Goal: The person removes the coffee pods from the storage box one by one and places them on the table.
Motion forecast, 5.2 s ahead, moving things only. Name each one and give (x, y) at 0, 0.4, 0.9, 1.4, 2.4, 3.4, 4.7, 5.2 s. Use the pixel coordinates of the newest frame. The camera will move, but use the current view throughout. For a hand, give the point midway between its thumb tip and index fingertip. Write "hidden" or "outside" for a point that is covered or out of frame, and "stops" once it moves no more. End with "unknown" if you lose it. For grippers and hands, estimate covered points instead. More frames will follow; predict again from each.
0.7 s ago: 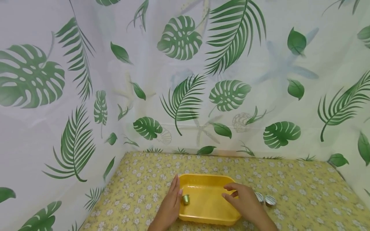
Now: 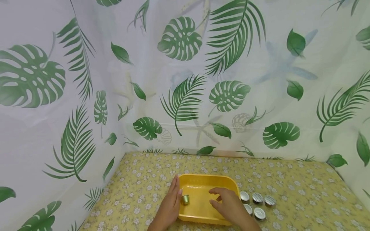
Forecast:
right hand: (213, 191) (206, 193) (199, 192) (194, 191) (189, 192) (189, 195) stops

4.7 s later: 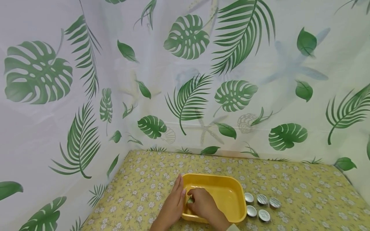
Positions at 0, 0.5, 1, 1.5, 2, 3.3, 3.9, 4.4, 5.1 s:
green metallic coffee pod with silver foil lid: (190, 201) (191, 201) (193, 200) (199, 198) (205, 200) (216, 203) (220, 205) (225, 206) (232, 206)
right hand: (194, 194) (195, 194) (196, 193) (201, 192) (206, 194) (218, 198) (222, 199) (226, 199) (233, 199)

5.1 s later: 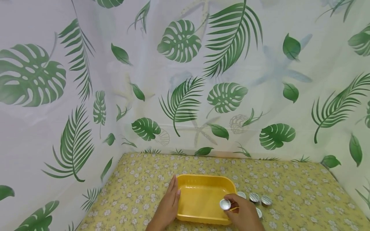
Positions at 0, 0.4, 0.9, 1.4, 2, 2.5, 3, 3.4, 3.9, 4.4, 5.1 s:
green metallic coffee pod with silver foil lid: (225, 205) (232, 205) (244, 205) (253, 205) (263, 207) (268, 209) (270, 211) (272, 213) stops
right hand: (226, 198) (233, 198) (243, 198) (251, 197) (260, 198) (264, 201) (267, 203) (269, 206) (268, 207) stops

